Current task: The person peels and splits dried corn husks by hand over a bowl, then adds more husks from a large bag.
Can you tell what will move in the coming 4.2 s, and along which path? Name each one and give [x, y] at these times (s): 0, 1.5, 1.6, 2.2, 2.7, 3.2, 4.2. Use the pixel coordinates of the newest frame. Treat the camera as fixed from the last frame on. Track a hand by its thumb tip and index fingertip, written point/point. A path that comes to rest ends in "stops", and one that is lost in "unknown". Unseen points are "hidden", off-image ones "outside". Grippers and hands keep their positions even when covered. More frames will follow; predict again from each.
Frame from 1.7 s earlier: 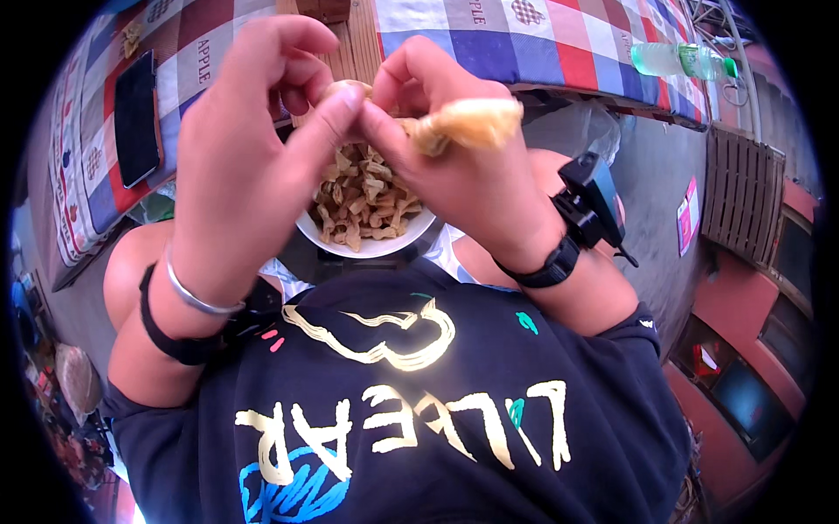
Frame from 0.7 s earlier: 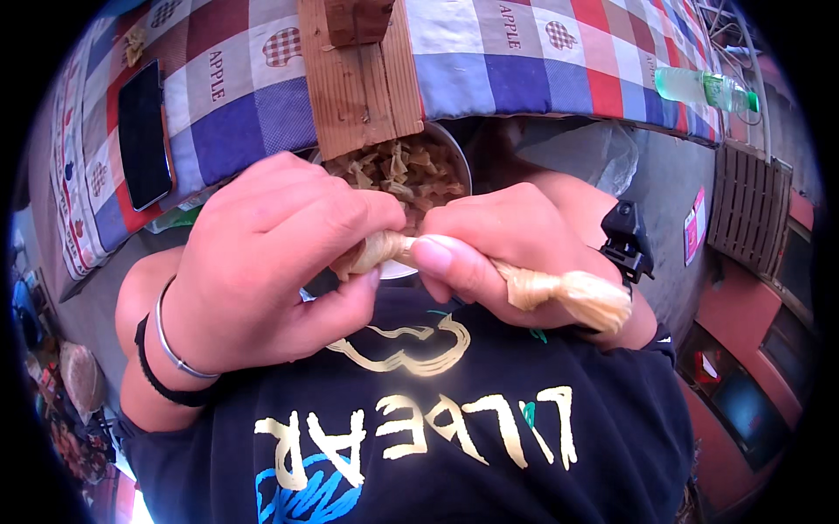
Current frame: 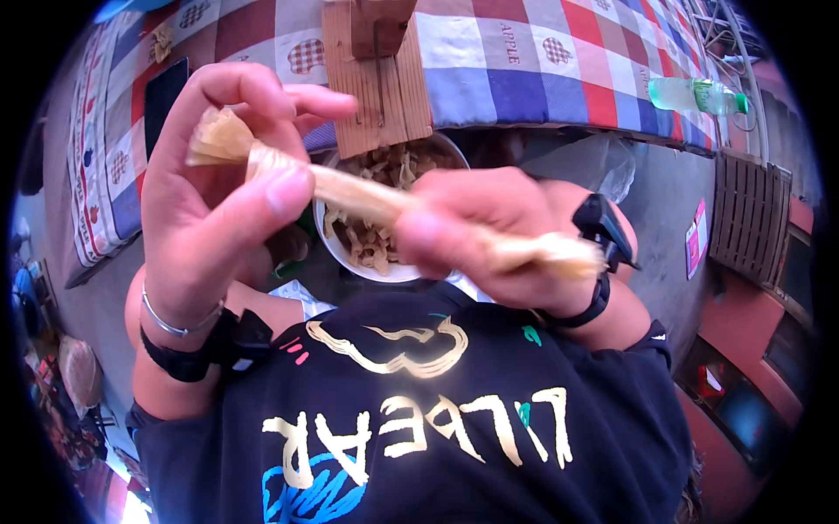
short knotted yellow husk strip: [387, 206] [399, 125] [409, 114] [434, 77] [425, 88] hidden hidden
left hand: [311, 184]/[295, 113] [322, 80]/[341, 56] [324, 77]/[348, 56] [384, 106]/[379, 110] [371, 125]/[365, 109] [223, 18]/[241, 7] [234, 55]/[243, 51]
right hand: [412, 247]/[436, 270] [484, 59]/[462, 110] [514, 45]/[455, 87] [435, 88]/[427, 80] [425, 109]/[436, 94] [430, 206]/[446, 156] [479, 202]/[482, 200]

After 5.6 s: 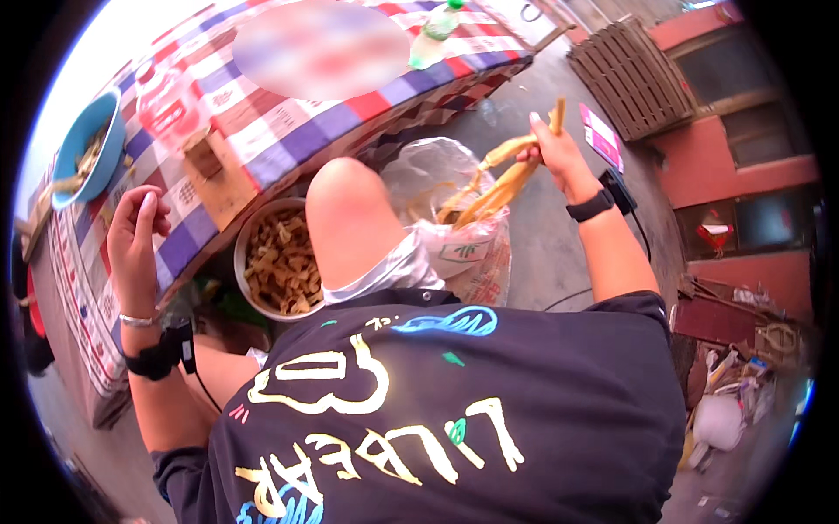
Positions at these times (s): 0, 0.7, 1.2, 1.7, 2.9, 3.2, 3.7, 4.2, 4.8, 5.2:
bunch of long yellow husk strips: [509, 181] hidden hidden [633, 149] [654, 106] [603, 63] [346, 123] [295, 246] [292, 246] [294, 269]
wide yellow husk strip: hidden hidden hidden hidden hidden hidden hidden hidden [215, 248] [233, 243]
left hand: [161, 201]/[170, 195] [328, 125]/[331, 122] [620, 217]/[611, 138] [496, 153]/[490, 170] outside/[452, 27] unknown

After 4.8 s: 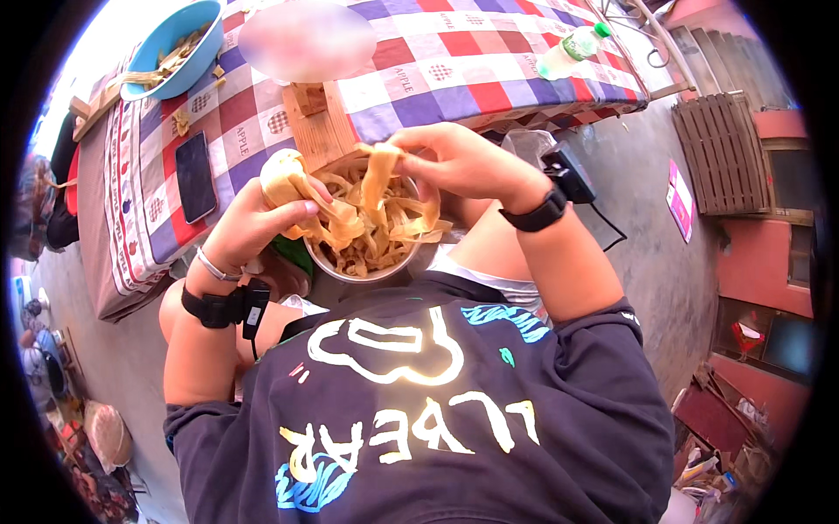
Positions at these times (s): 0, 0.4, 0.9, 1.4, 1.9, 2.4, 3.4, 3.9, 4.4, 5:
bunch of long yellow husk strips: [374, 203] [369, 225] stops
wide yellow husk strip: [288, 181] [310, 179] [391, 177] [341, 147] [256, 175] [177, 75] stops
long yellow husk strip: hidden hidden hidden hidden hidden hidden [324, 177] [340, 93] [409, 112] [302, 173]
left hand: [324, 214]/[333, 207] [332, 190]/[342, 183] [369, 181]/[366, 137] [213, 180]/[227, 184] [153, 189]/[166, 162] [219, 169]/[228, 169] [315, 184]/[327, 192] [193, 149]/[223, 161] [317, 235]/[319, 175] [338, 192]/[336, 234]
right hand: [399, 180]/[391, 177] [371, 217]/[373, 210] [377, 123]/[366, 152] [501, 108]/[458, 88] [401, 130]/[397, 154] [359, 49]/[345, 71] [374, 189]/[358, 161] [477, 90]/[412, 72] [451, 77]/[379, 92] [374, 170]/[356, 184]

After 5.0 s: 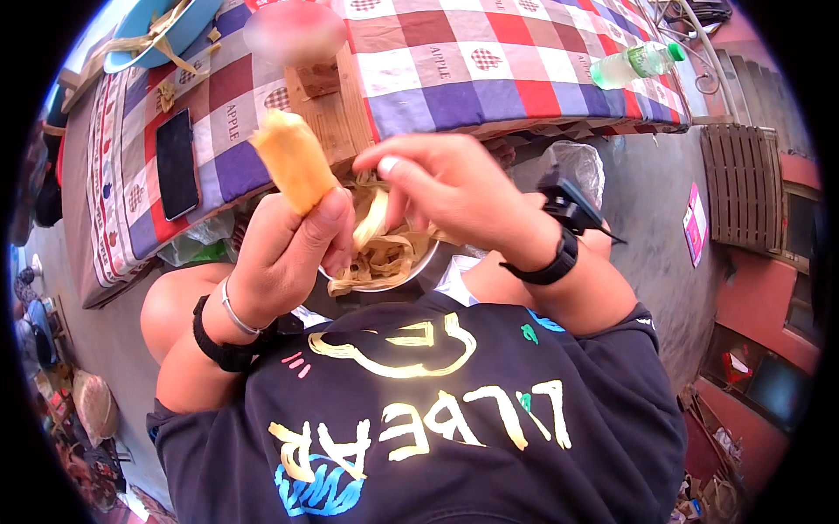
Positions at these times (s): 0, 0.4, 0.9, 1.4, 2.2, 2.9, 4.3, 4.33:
long yellow husk strip: [304, 170] [366, 172] [374, 318] [431, 154] [425, 191] [430, 218] [400, 227] [397, 227]
left hand: [350, 205]/[344, 257] [390, 219]/[380, 267] [437, 281]/[429, 263] [372, 209]/[367, 199] [348, 202]/[337, 182] [364, 243]/[356, 241] [348, 270]/[347, 247] [338, 269]/[335, 244]
right hand: [398, 172]/[371, 184] [374, 185]/[333, 191] [379, 340]/[381, 335] [396, 150]/[372, 185] [370, 223]/[390, 195] [385, 238]/[364, 155] [403, 217]/[447, 266] [409, 215]/[452, 266]

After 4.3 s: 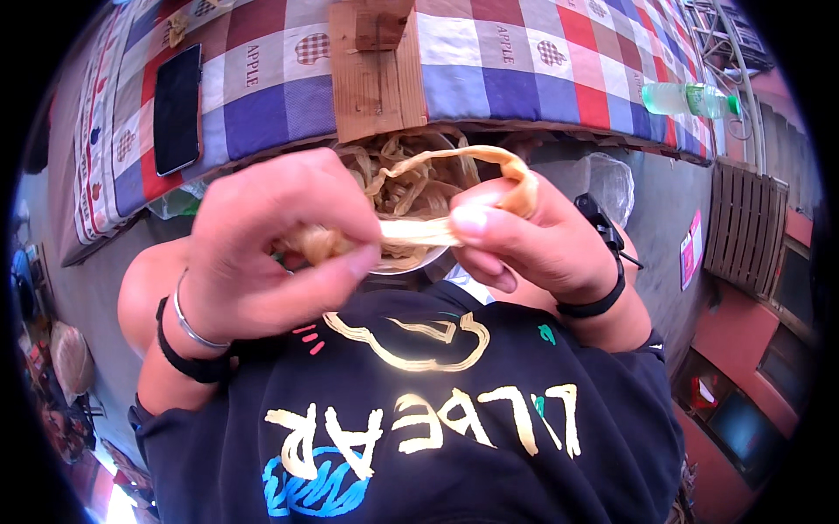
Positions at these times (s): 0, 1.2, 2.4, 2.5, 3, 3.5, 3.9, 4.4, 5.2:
long yellow husk strip: [452, 225] [384, 71] [410, 264] [402, 298] [486, 147] [468, 173] [469, 181] [493, 170] [459, 178]
left hand: [370, 262]/[377, 237] [363, 86]/[354, 80] [451, 223]/[461, 174] [468, 244]/[468, 214] [388, 173]/[375, 174] [375, 167]/[363, 131] [394, 182]/[393, 177] [350, 233]/[338, 177] [374, 242]/[380, 219]
right hand: [470, 215]/[502, 276] [418, 74]/[426, 71] [413, 279]/[378, 261] [385, 329]/[366, 319] [445, 147]/[414, 144] [403, 181]/[432, 159] [416, 183]/[430, 135] [454, 186]/[463, 234] [420, 195]/[451, 257]

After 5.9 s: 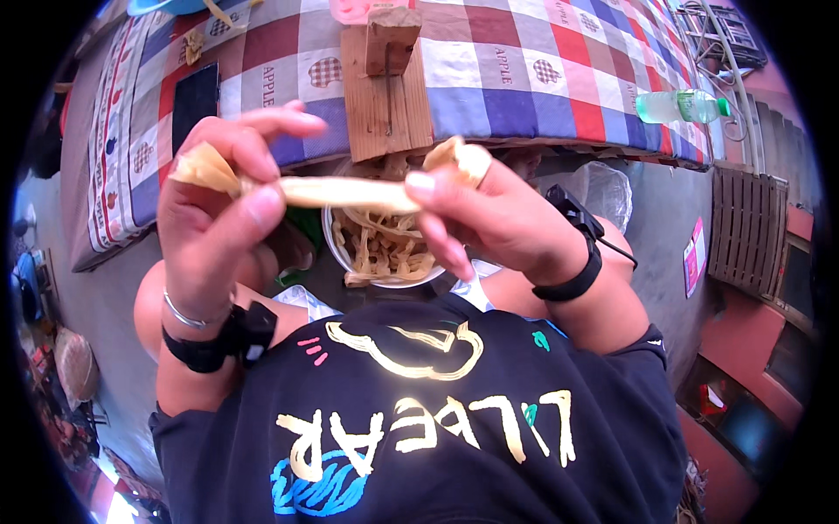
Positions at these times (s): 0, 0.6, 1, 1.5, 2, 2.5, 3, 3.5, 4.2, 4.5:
long yellow husk strip: [374, 194] [409, 134] [389, 96] [432, 124] [404, 275] [474, 152] [478, 184] [489, 199] [516, 207] [513, 209]
left hand: [286, 202]/[274, 154] [376, 165]/[360, 137] [365, 106]/[358, 97] [402, 122]/[401, 59] [465, 215]/[471, 173] [406, 159]/[397, 160] [405, 210]/[384, 170] [409, 161]/[399, 143] [407, 244]/[413, 178] [398, 229]/[415, 191]
right hand: [428, 187]/[457, 252] [443, 126]/[440, 120] [420, 100]/[432, 93] [411, 140]/[379, 112] [409, 313]/[406, 284] [449, 152]/[416, 185] [430, 221]/[438, 182] [432, 189]/[460, 144] [454, 202]/[472, 229] [444, 211]/[465, 230]

